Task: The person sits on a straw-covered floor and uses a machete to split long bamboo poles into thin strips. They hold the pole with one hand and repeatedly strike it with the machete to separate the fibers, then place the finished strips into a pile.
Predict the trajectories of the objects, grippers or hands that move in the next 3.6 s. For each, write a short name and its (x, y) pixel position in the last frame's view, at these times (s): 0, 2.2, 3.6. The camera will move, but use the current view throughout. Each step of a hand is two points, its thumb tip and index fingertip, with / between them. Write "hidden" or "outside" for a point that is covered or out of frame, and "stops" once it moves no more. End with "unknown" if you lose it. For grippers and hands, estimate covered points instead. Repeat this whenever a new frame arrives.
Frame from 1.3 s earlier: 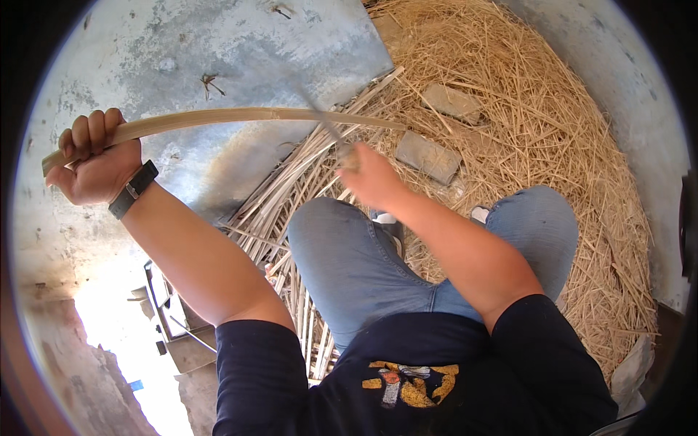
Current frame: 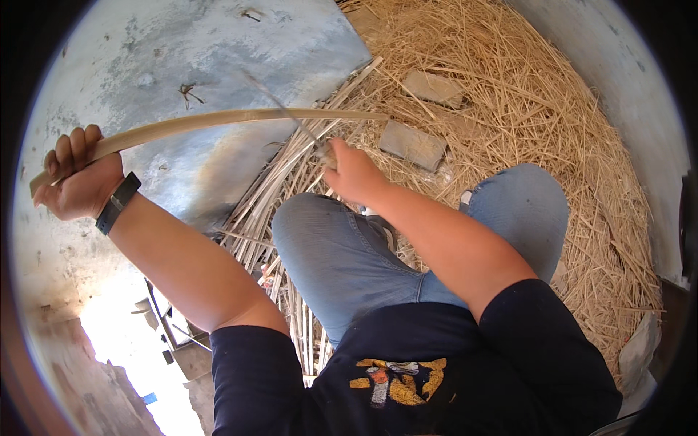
machete with wooden handle: (292, 117) (377, 117) (273, 91)
right hand: (332, 173)/(337, 156) (367, 151)/(377, 146) (325, 154)/(325, 138)

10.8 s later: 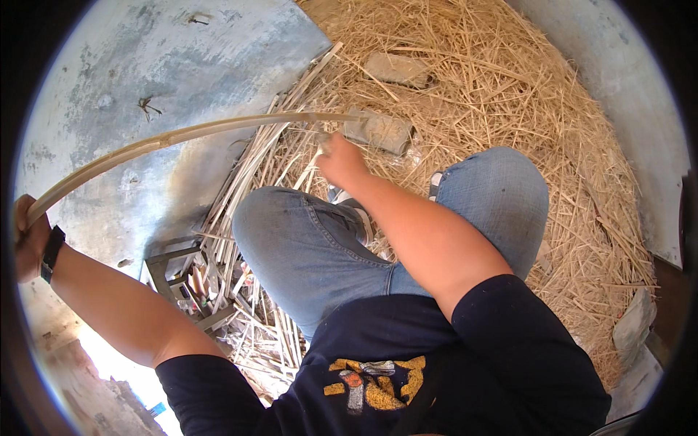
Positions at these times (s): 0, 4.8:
machete with wooden handle: (318, 128) (300, 103)

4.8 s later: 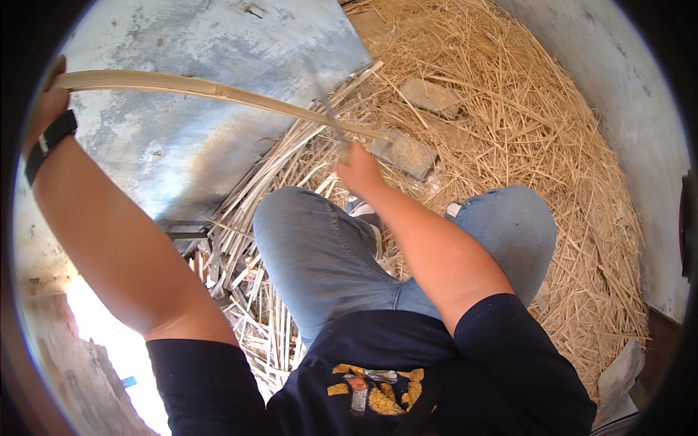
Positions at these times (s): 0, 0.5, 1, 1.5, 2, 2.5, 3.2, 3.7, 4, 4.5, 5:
long bamboo strip: hidden hidden (209, 94) (179, 96) (183, 81) (191, 76) (213, 98) (197, 139) (186, 169) (189, 160) (186, 182)
machete with wooden handle: (332, 116) (273, 76) (240, 77) (223, 83) (221, 74) (239, 74) (331, 118) (252, 116) (253, 66) (283, 45) (303, 39)
right hand: (339, 161)/(345, 149) (297, 150)/(301, 129) (295, 144)/(287, 125) (292, 146)/(282, 124) (280, 149)/(280, 120) (289, 148)/(284, 117) (339, 162)/(348, 151) (302, 166)/(302, 146) (295, 139)/(302, 122) (298, 119)/(297, 99) (308, 110)/(307, 86)

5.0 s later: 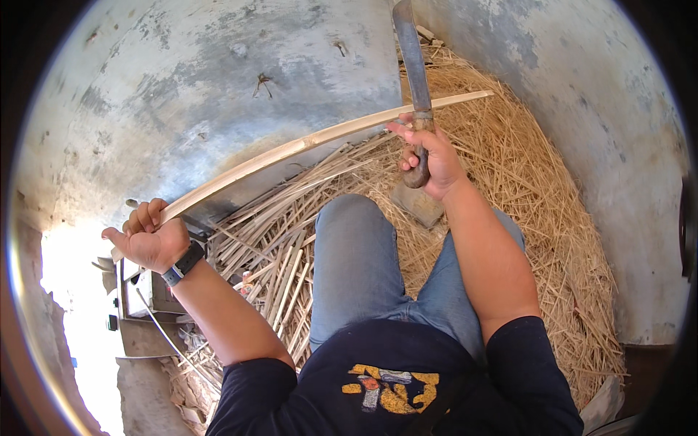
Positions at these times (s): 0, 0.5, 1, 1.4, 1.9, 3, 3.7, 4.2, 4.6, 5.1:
long bamboo strip: (308, 142) (337, 137) (417, 124) (421, 127) (383, 119) (345, 161) (360, 136) (366, 143) (374, 162) (366, 157)
machete with wooden handle: (419, 87) (438, 89) (449, 97) (447, 93) (395, 140) (383, 140) (468, 82) (423, 109) (399, 135) (431, 95)
left hand: (102, 233)/(134, 236) (114, 212)/(143, 215) (288, 164)/(251, 130) (349, 134)/(339, 116) (279, 209)/(259, 219) (257, 250)/(247, 259) (266, 242)/(248, 257) (270, 246)/(248, 255) (275, 239)/(252, 253) (271, 237)/(251, 249)
right hand: (409, 134)/(405, 119) (427, 134)/(419, 115) (431, 131)/(428, 120) (434, 134)/(430, 127) (447, 174)/(446, 149) (443, 161)/(439, 146) (477, 133)/(479, 119) (464, 149)/(463, 133) (451, 161)/(451, 149) (472, 146)/(474, 137)

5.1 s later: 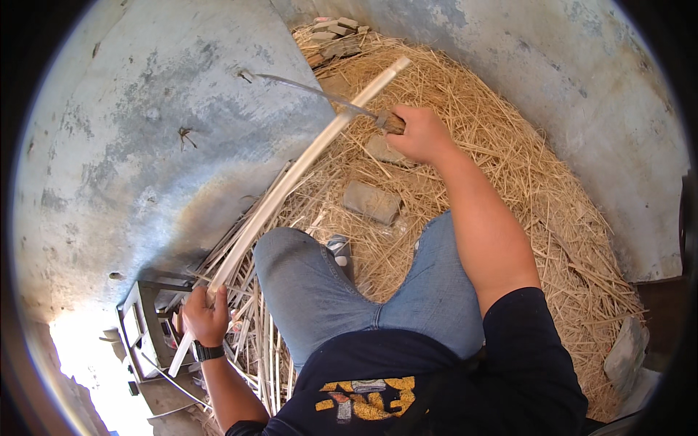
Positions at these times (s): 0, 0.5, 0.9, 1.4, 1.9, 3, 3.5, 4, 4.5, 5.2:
long bamboo strip: (289, 182) (277, 161) (286, 166) (281, 156) (286, 148) (293, 154) (248, 159) (274, 184) (274, 161) (277, 162)
machete with wooden handle: (333, 98) (316, 128) (306, 139) (308, 124) (357, 90) (368, 83) (317, 97) (298, 128) (305, 138) (333, 98)
left hand: (222, 287)/(210, 302) (219, 286)/(208, 296) (226, 281)/(216, 296) (227, 281)/(219, 301) (227, 284)/(221, 301) (222, 279)/(213, 291) (214, 271)/(206, 281) (216, 289)/(209, 292) (226, 281)/(221, 293) (228, 278)/(222, 288)
right hand: (391, 138)/(394, 126) (384, 138)/(385, 125) (379, 153)/(374, 139) (375, 149)/(370, 136) (389, 132)/(382, 110) (401, 129)/(394, 112) (388, 134)/(383, 122) (368, 151)/(363, 137) (376, 156)/(370, 143) (383, 138)/(379, 127)

